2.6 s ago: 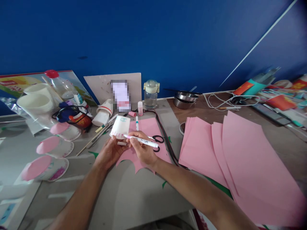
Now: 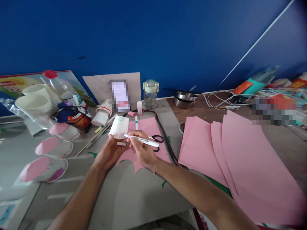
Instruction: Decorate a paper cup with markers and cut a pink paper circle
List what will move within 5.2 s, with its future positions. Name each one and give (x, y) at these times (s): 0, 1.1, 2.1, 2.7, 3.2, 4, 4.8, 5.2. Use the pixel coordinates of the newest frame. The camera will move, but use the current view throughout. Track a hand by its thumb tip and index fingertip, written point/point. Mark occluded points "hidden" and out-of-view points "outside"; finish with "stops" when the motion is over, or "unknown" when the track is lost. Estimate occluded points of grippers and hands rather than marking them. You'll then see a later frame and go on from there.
white paper cup: (119, 127) (119, 127) (120, 127) (120, 127) (120, 127) (126, 134) (135, 136) (131, 133)
white marker with pink tip: (142, 140) (142, 140) (142, 140) (143, 140) (142, 140) (149, 133) stops
small white marker cap: (121, 144) (121, 144) (122, 144) (122, 144) (122, 144) (125, 151) (128, 149) (126, 147)
left hand: (114, 134)/(126, 133) (113, 133)/(125, 132) (113, 133)/(126, 132) (114, 132)/(125, 131) (114, 133)/(125, 131) (114, 135)/(130, 135) (129, 145)/(134, 140) (127, 142)/(130, 141)
right hand: (131, 137)/(129, 136) (132, 137)/(129, 136) (132, 137)/(129, 136) (132, 136)/(129, 135) (132, 136)/(130, 135) (143, 127)/(143, 117) (136, 129)/(142, 118) (141, 127)/(146, 116)

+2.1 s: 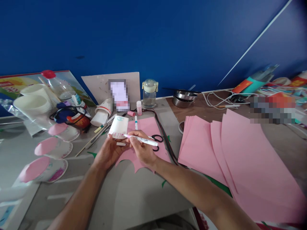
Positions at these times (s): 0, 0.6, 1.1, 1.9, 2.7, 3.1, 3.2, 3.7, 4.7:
white paper cup: (119, 127) (119, 127) (119, 127) (126, 134) (134, 135) (131, 133) (126, 130) (117, 127) (115, 132)
white marker with pink tip: (141, 139) (142, 140) (142, 140) (149, 133) (148, 132) (150, 131) (151, 132) (142, 140) (140, 140)
small white marker cap: (121, 144) (121, 144) (121, 144) (124, 151) (128, 148) (126, 147) (122, 146) (117, 145) (116, 149)
left hand: (112, 133)/(126, 131) (113, 132)/(125, 131) (113, 133)/(124, 131) (113, 135)/(130, 135) (128, 145)/(133, 140) (126, 142)/(130, 141) (120, 139)/(126, 139) (116, 135)/(122, 135) (114, 141)/(119, 137)
right hand: (131, 137)/(129, 136) (131, 136)/(129, 135) (131, 136)/(129, 135) (142, 127)/(142, 117) (135, 129)/(141, 117) (140, 126)/(145, 116) (142, 126)/(145, 117) (136, 137)/(137, 126) (131, 136)/(129, 126)

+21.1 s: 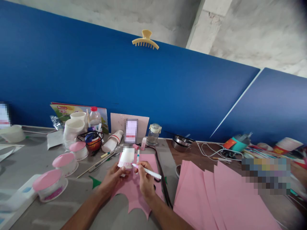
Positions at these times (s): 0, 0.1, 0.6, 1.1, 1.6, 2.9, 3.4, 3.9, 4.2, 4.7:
white paper cup: (127, 158) (127, 158) (127, 158) (126, 158) (126, 158) (126, 157) (126, 157) (125, 157) (130, 161) (137, 162)
white marker with pink tip: (147, 171) (147, 171) (148, 170) (147, 171) (147, 171) (147, 170) (148, 170) (148, 171) (149, 167) (152, 164)
left hand: (126, 165)/(127, 165) (127, 166)/(128, 165) (126, 165)/(128, 164) (127, 165)/(127, 165) (126, 165)/(127, 165) (127, 165)/(127, 165) (127, 164)/(127, 165) (128, 166)/(124, 160) (131, 173)/(124, 161) (131, 173)/(124, 159)
right hand: (140, 164)/(137, 168) (140, 164)/(137, 168) (141, 163)/(138, 167) (140, 164)/(137, 168) (140, 165)/(137, 171) (140, 164)/(137, 168) (141, 163)/(138, 166) (144, 161)/(142, 157) (143, 161)/(144, 153) (146, 158)/(147, 154)

